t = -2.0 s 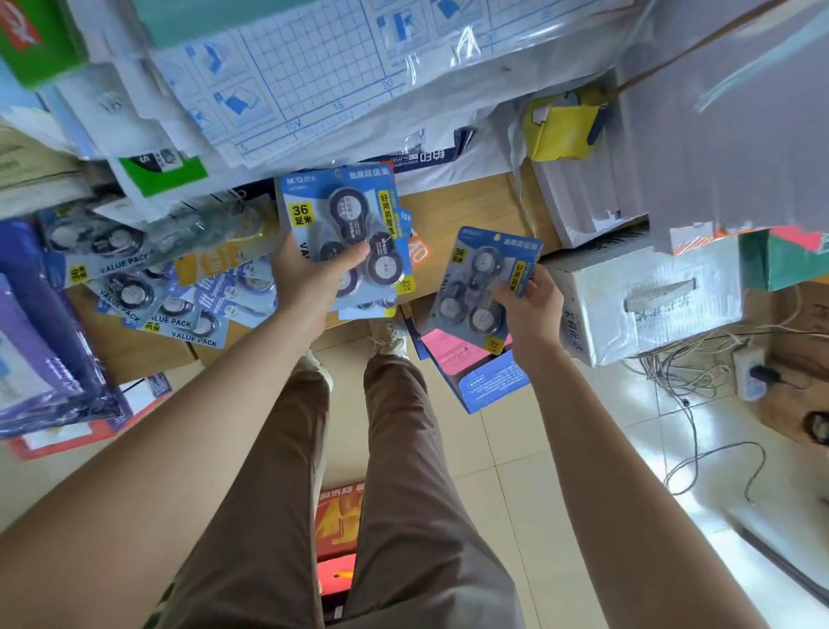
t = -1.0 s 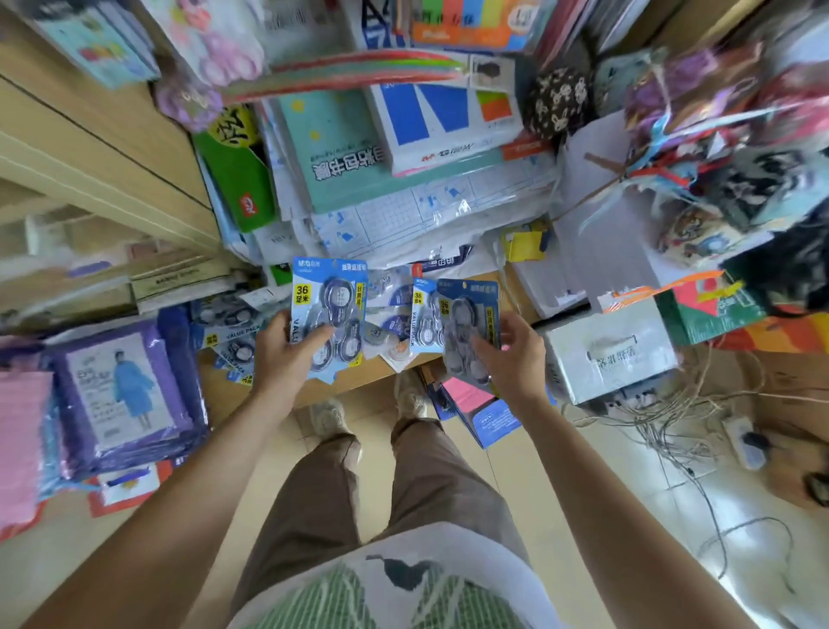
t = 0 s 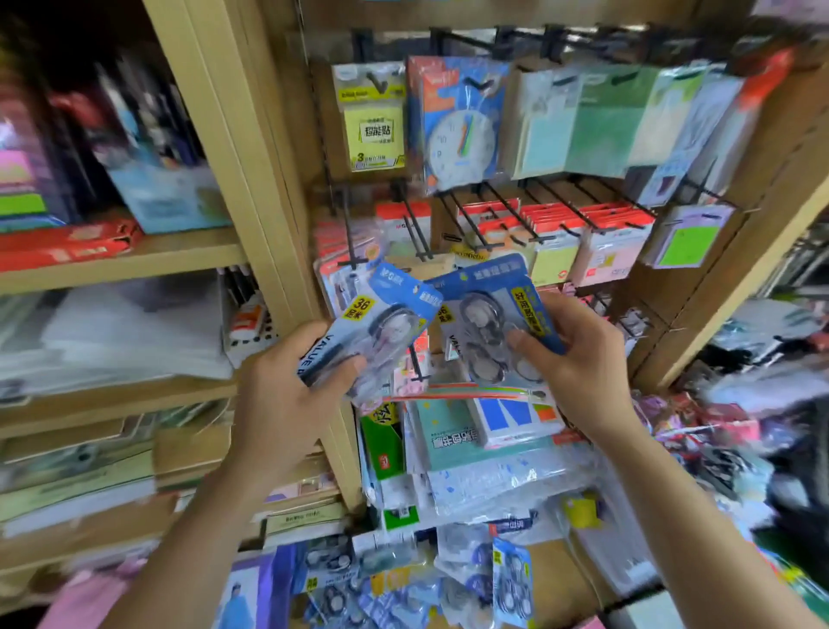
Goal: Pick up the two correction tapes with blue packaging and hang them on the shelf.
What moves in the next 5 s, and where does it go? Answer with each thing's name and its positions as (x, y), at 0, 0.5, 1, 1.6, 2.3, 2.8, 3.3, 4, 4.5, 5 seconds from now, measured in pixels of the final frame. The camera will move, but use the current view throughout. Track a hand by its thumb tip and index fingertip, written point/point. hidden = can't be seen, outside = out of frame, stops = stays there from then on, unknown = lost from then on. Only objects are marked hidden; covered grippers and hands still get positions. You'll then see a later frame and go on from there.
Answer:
blue correction tape value pack: (492, 324) (504, 85) outside outside outside outside outside outside outside hidden
blue correction tape value pack: (373, 332) (327, 44) outside outside outside outside outside outside outside outside
left hand: (360, 360)/(347, 337) (305, 102)/(272, 44) outside outside outside outside outside outside outside outside
right hand: (513, 334)/(515, 309) (539, 130)/(554, 95) outside outside outside outside outside outside outside outside

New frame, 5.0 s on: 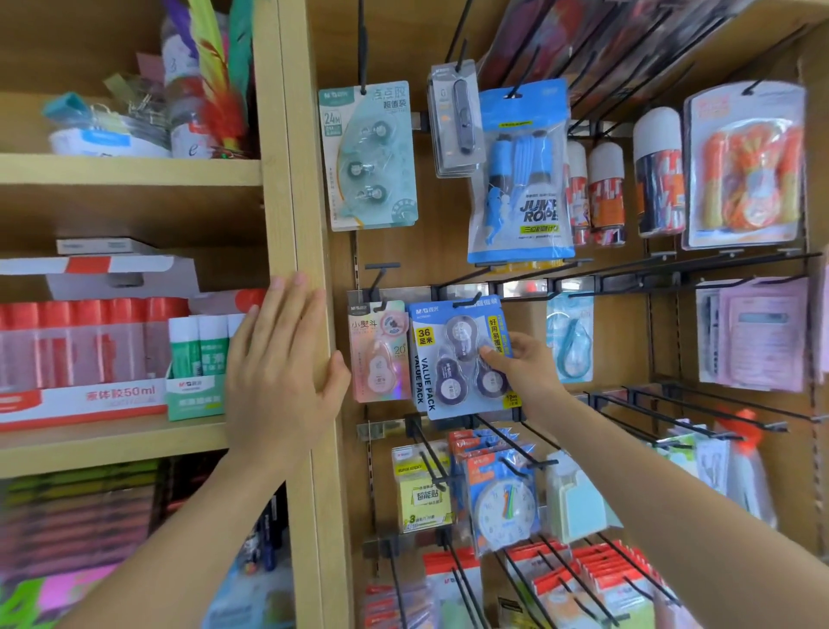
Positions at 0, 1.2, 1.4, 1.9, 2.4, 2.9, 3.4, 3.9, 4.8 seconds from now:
blue correction tape value pack: (464, 358) (461, 374) stops
left hand: (329, 346)/(308, 287) outside outside unknown
right hand: (482, 349)/(487, 344) outside outside outside outside outside outside outside outside

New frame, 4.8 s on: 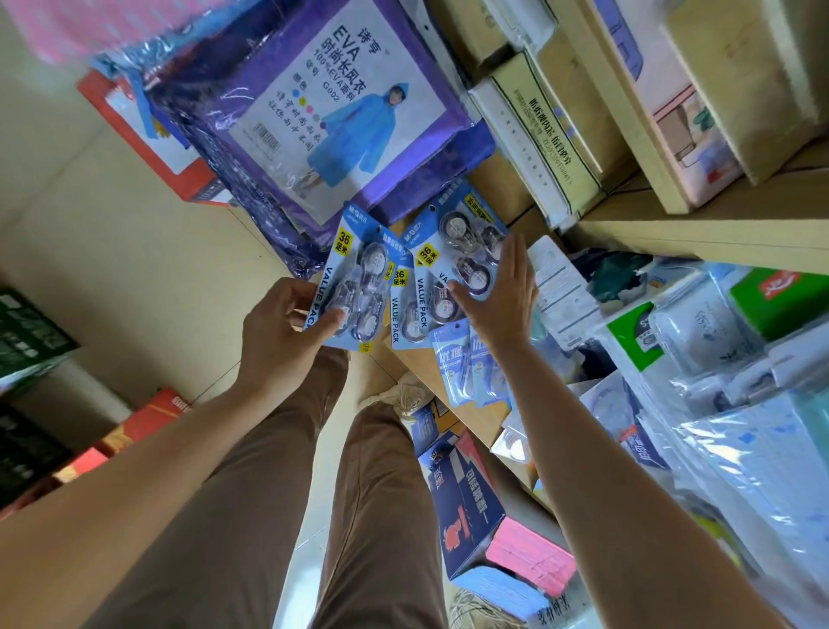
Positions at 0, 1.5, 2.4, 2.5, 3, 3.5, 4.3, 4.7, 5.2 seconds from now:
blue correction tape value pack: (462, 246) (580, 357) hidden hidden hidden hidden hidden hidden hidden
blue correction tape value pack: (356, 281) (436, 333) hidden hidden hidden hidden hidden hidden hidden
left hand: (337, 311)/(323, 300) (396, 385)/(371, 347) unknown
right hand: (451, 279)/(506, 242) (604, 392)/(630, 411) unknown

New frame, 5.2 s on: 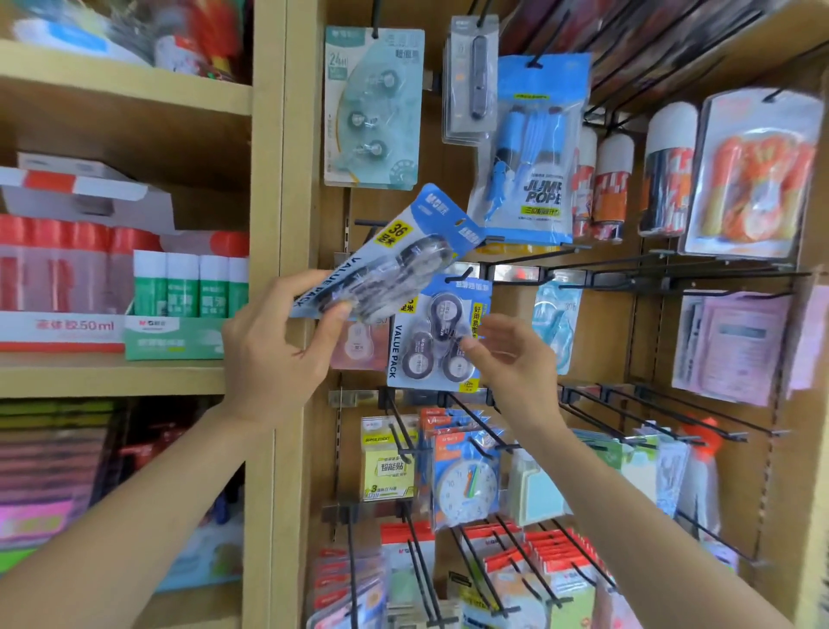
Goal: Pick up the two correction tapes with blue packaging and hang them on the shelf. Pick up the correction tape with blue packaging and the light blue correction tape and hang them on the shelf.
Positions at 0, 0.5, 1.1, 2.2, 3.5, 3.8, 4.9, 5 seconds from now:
blue correction tape value pack: (391, 259) (429, 268) (468, 332) (449, 335) (451, 367) hidden hidden hidden
left hand: (338, 297)/(322, 274) (370, 312)/(356, 283) (309, 331)/(307, 262) (305, 331)/(299, 268) outside outside outside outside
right hand: (467, 339)/(482, 322) (451, 326)/(461, 296) (491, 354)/(497, 334) (467, 351)/(489, 310) outside outside outside outside

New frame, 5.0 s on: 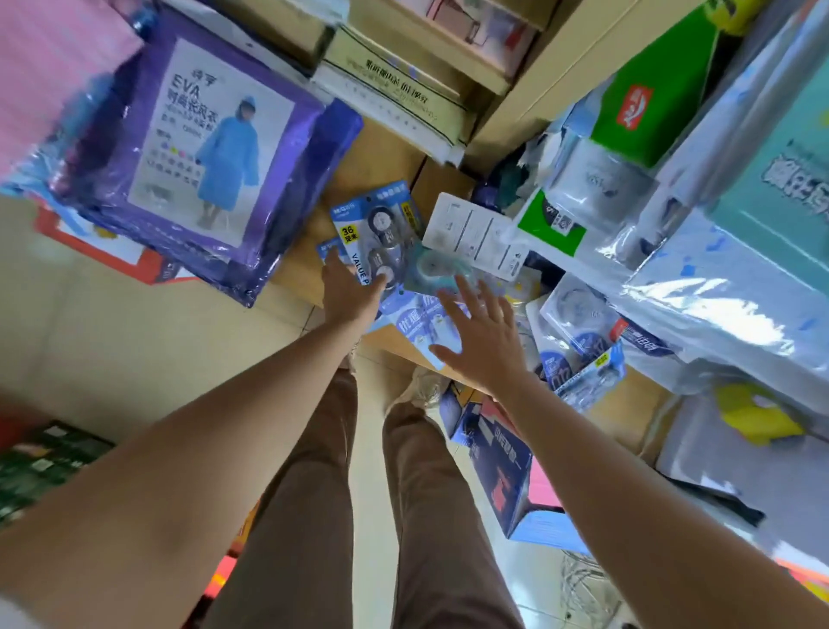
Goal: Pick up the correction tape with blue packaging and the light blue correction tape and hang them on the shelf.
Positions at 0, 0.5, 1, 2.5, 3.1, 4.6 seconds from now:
blue correction tape value pack: (380, 237) (365, 223) (375, 264) (444, 317) (538, 320) hidden
blue correction tape value pack: (335, 255) (335, 255) hidden (318, 280) hidden hidden
left hand: (387, 275)/(344, 252) (362, 247)/(346, 248) (349, 287)/(351, 280) (332, 309)/(315, 305) (337, 324)/(324, 289) unknown
right hand: (434, 347)/(446, 294) (437, 337)/(453, 277) (414, 279)/(434, 263) (451, 344)/(466, 326) (566, 379)/(587, 353) unknown

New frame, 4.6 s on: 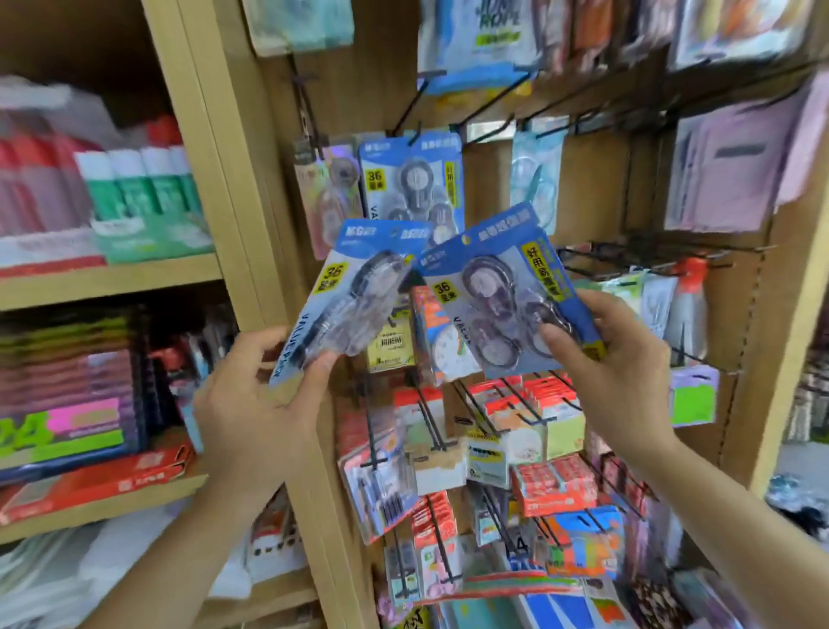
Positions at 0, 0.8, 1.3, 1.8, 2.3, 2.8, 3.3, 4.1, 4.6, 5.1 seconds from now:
blue correction tape value pack: (508, 298) (449, 183) (434, 199) (420, 204) (415, 200) (415, 200) (415, 200) hidden hidden hidden
blue correction tape value pack: (350, 298) (332, 112) (293, 98) (296, 93) (328, 88) (415, 166) (427, 205) (417, 200) (411, 196) (408, 195)
left hand: (327, 353)/(296, 332) (291, 155)/(261, 136) (289, 155)/(253, 144) (290, 154)/(249, 132) (308, 161)/(276, 139) (314, 162)/(290, 133) (263, 185)/(232, 101) (254, 183)/(230, 111) (256, 185)/(234, 116) (257, 189)/(236, 121)
right hand: (545, 329)/(557, 307) (490, 190)/(493, 173) (474, 203)/(475, 195) (459, 211)/(470, 210) (418, 156)/(428, 145) (461, 161)/(457, 157) (465, 199)/(466, 193) (456, 191)/(459, 187) (388, 245)/(402, 183) (388, 245)/(401, 188)

